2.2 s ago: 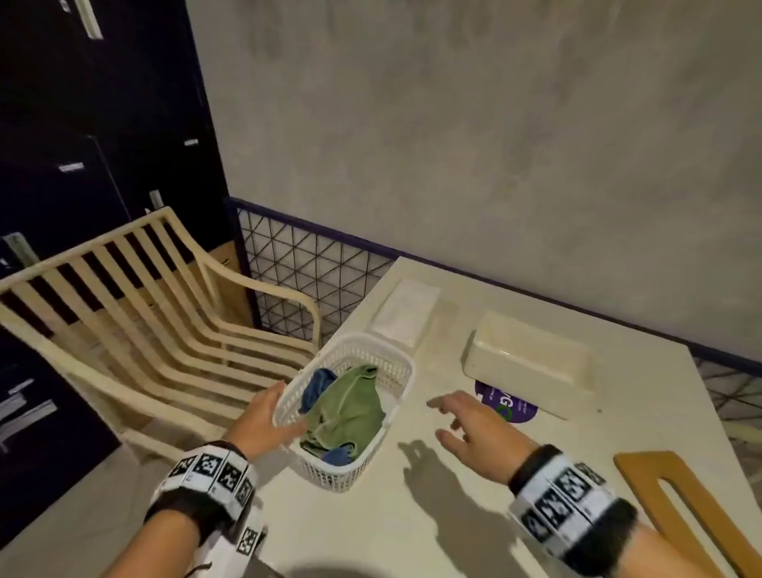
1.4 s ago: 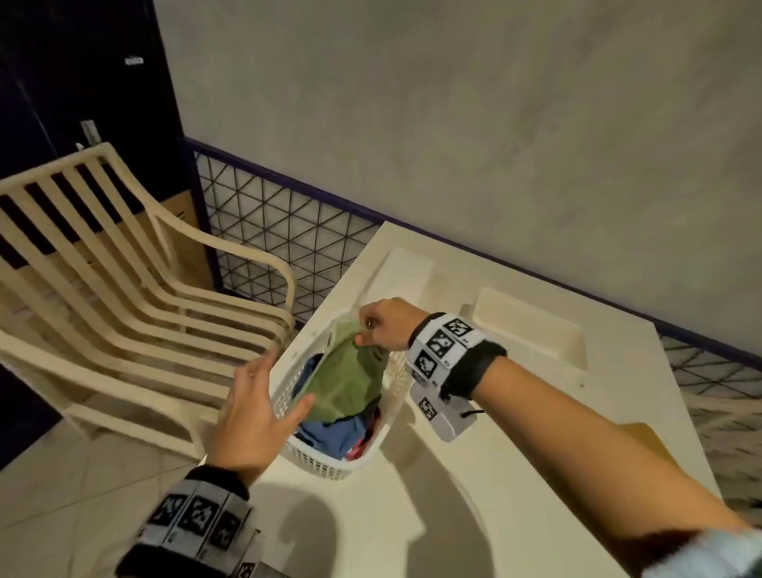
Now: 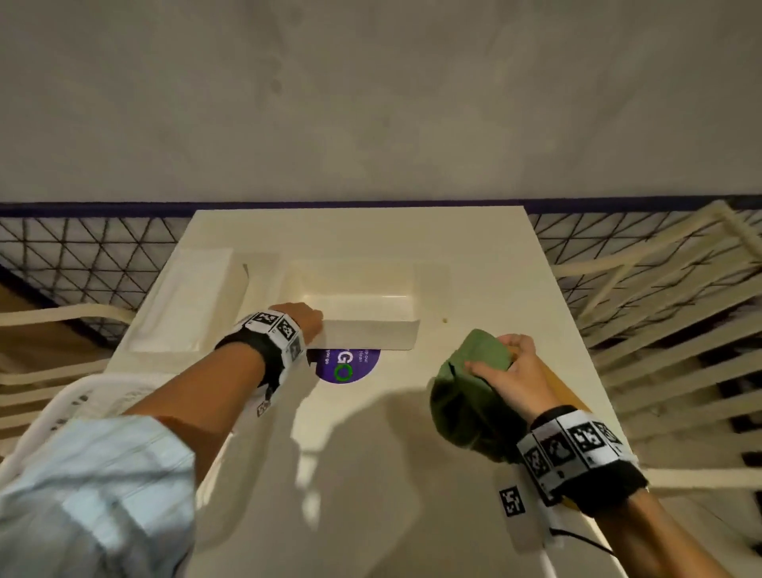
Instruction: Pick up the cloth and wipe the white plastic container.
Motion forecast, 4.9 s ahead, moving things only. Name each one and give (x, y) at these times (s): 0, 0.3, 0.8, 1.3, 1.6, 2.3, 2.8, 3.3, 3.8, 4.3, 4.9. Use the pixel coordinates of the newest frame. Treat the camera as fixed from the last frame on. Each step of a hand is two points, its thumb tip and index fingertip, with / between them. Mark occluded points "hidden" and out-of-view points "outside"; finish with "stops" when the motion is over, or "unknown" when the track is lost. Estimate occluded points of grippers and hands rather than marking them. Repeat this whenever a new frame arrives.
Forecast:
green cloth: (469, 398) (456, 367) (357, 430) (346, 411) (342, 412) (366, 374) (354, 366) (418, 290) (375, 370) (350, 319) (401, 309)
white plastic container: (354, 304) (363, 335) (353, 309) (360, 286) (351, 289) (339, 290) (339, 316) (338, 331) (342, 304) (341, 376) (338, 387)
left hand: (314, 330)/(312, 324) (345, 328)/(342, 352) (303, 308)/(315, 301) (296, 305)/(325, 301) (285, 285)/(324, 308) (254, 265)/(307, 301) (267, 270)/(317, 283) (292, 308)/(310, 302) (290, 261)/(346, 288) (282, 263)/(327, 281) (282, 257)/(339, 285)
right hand: (461, 361)/(489, 341) (461, 324)/(489, 306) (333, 391)/(326, 381) (312, 361)/(297, 334) (297, 371)/(290, 342) (282, 394)/(259, 382) (328, 313)/(313, 297) (417, 234)/(412, 211) (318, 393)/(294, 356) (341, 302)/(320, 269) (322, 326)/(299, 301)

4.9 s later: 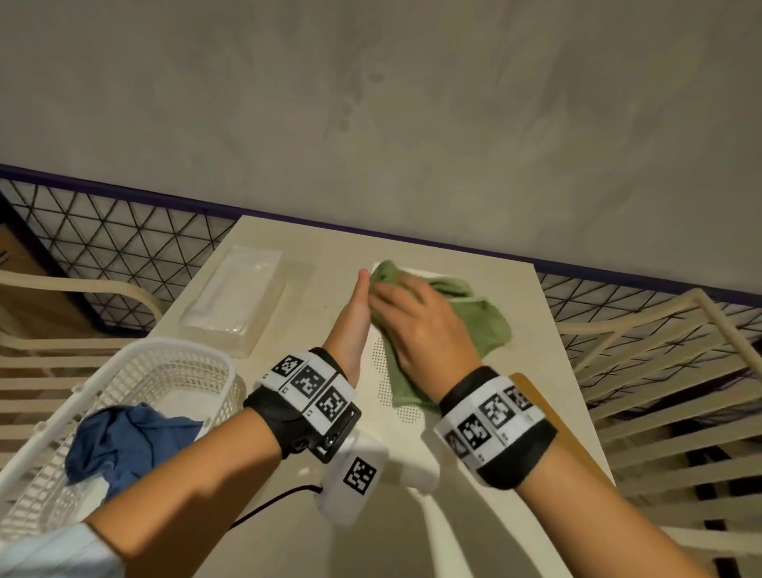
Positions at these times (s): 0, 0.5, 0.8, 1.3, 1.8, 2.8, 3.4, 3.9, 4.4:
green cloth: (458, 316) (422, 365) (442, 331) (448, 332) (406, 350) (424, 318) (395, 338) (435, 318) (433, 314)
white plastic container: (391, 375) (391, 361) (385, 341) (385, 313) (370, 325) (386, 320) (356, 335) (376, 346) (383, 348)
left hand: (373, 259)/(402, 291) (378, 259)/(387, 287) (365, 247)/(397, 275) (363, 256)/(396, 294) (357, 236)/(367, 272) (369, 263)/(378, 273) (351, 254)/(366, 279) (357, 279)/(355, 286) (365, 274)/(378, 289)
right hand: (389, 320)/(374, 297) (408, 343)/(386, 322) (463, 262)/(464, 250) (366, 333)/(355, 306) (397, 320)/(383, 295) (423, 294)/(408, 269) (380, 343)/(393, 315) (454, 250)/(462, 247) (443, 288)/(467, 291)

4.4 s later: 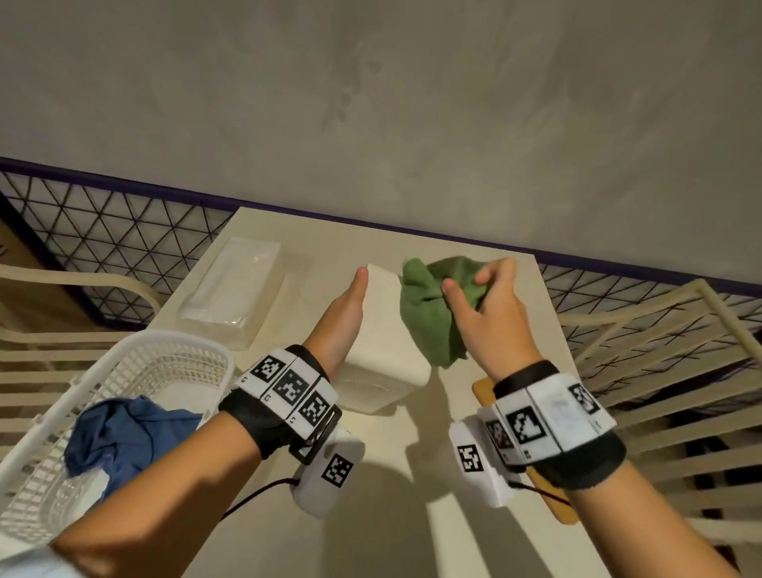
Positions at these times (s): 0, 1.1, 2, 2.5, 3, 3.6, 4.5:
green cloth: (435, 305) (440, 400) (435, 313) (434, 359) (428, 333) (420, 351) (408, 359)
white plastic container: (383, 340) (347, 345) (389, 340) (403, 303) (381, 319) (382, 321) (371, 312)
left hand: (365, 264)/(378, 280) (323, 274)/(333, 284) (377, 233)/(414, 255) (388, 249)/(404, 248) (359, 245)/(387, 275) (357, 256)/(400, 281) (356, 359)/(388, 319)
right hand: (445, 278)/(469, 281) (443, 368)/(439, 358) (411, 302)/(397, 266) (441, 261)/(436, 236) (428, 279)/(420, 248) (377, 302)/(359, 274) (401, 294)/(407, 256)

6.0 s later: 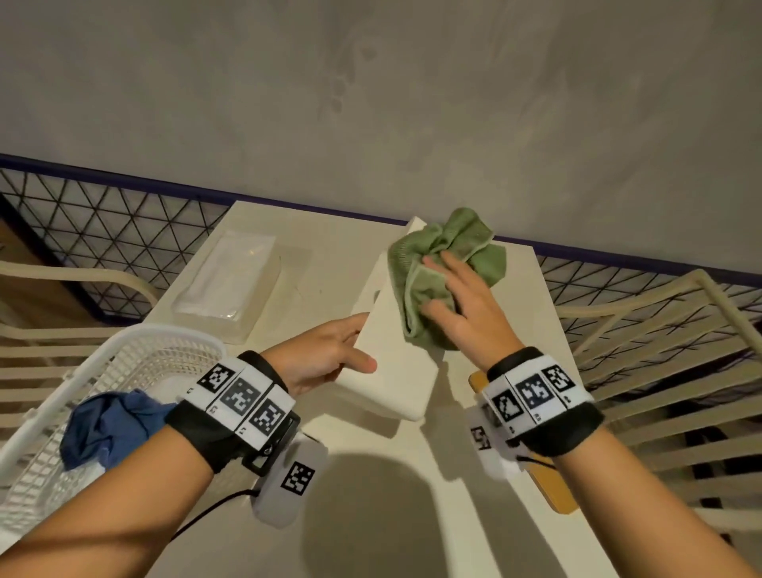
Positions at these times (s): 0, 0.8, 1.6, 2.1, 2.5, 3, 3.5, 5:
green cloth: (443, 272) (411, 261) (418, 266) (414, 308) (408, 290) (401, 259) (380, 263) (448, 384)
white plastic container: (391, 340) (375, 297) (371, 316) (359, 334) (359, 306) (350, 290) (368, 325) (371, 313)
left hand: (378, 371)/(404, 328) (373, 343)/(399, 307) (364, 258)/(385, 282) (373, 259)/(386, 279) (351, 232)/(370, 260) (339, 217)/(400, 250) (359, 238)/(371, 238) (412, 348)/(421, 322)
right hand: (415, 301)/(418, 253) (371, 310)/(366, 278) (385, 308)/(381, 276) (419, 279)/(414, 266) (388, 317)/(385, 288) (347, 303)/(339, 276) (373, 223)/(367, 216) (450, 326)/(442, 337)

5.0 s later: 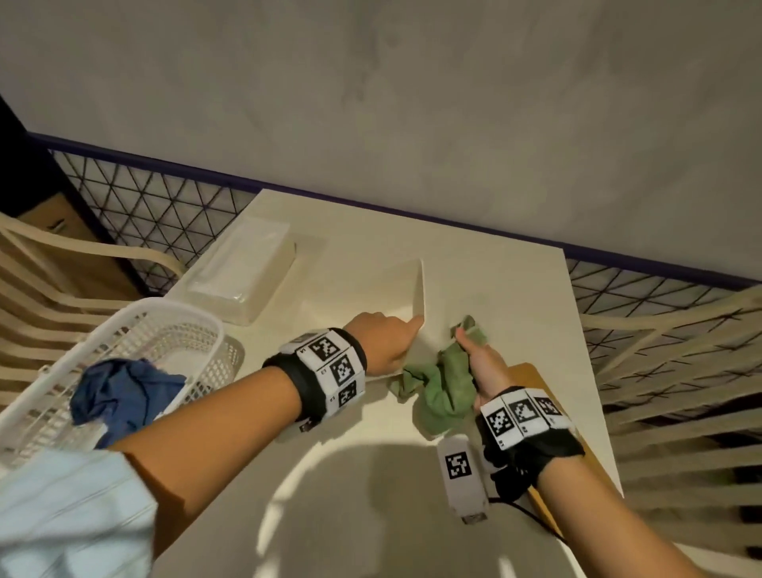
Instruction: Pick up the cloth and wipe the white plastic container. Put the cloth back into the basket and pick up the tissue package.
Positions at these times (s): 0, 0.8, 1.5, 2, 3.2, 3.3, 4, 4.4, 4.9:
green cloth: (443, 384) (407, 337) (113, 393) (132, 382) stops
white plastic container: (367, 304) (366, 361) stops
plastic-wrapped tissue package: (242, 269) (242, 269) (242, 269) (242, 269) (262, 382) (277, 422) (317, 464) (306, 478) (292, 474)
left hand: (401, 343)/(415, 317) (414, 331)/(401, 271) (126, 341)/(122, 303) (190, 245)/(180, 241) (230, 455)/(217, 358) (246, 506)/(238, 403) (296, 576)/(380, 479) outside/(391, 445) (350, 545)/(372, 432)
right hand: (447, 323)/(441, 334) (404, 283)/(388, 290) (257, 319)/(250, 316) (249, 266)/(269, 282) (302, 399)/(291, 411) (317, 443)/(312, 433) (395, 561)/(389, 547) (370, 530)/(392, 485) (384, 463)/(385, 480)

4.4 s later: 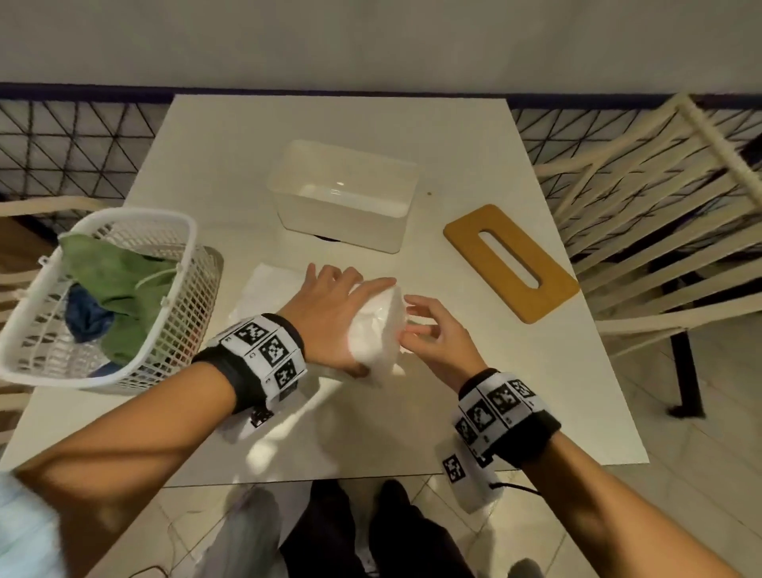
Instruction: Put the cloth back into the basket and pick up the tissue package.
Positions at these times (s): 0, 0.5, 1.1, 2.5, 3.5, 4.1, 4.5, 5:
left hand: (372, 379)/(388, 278) (374, 351)/(369, 271) (366, 364)/(360, 285) (383, 377)/(376, 296) (413, 303)/(394, 297) (394, 302)/(403, 304) (367, 387)/(396, 298) (364, 380)/(388, 290)
right hand: (388, 338)/(397, 305) (386, 286)/(390, 297) (383, 277)/(390, 280) (398, 270)/(378, 298) (424, 277)/(429, 269) (393, 377)/(415, 378) (385, 374)/(399, 392) (413, 340)/(398, 347)

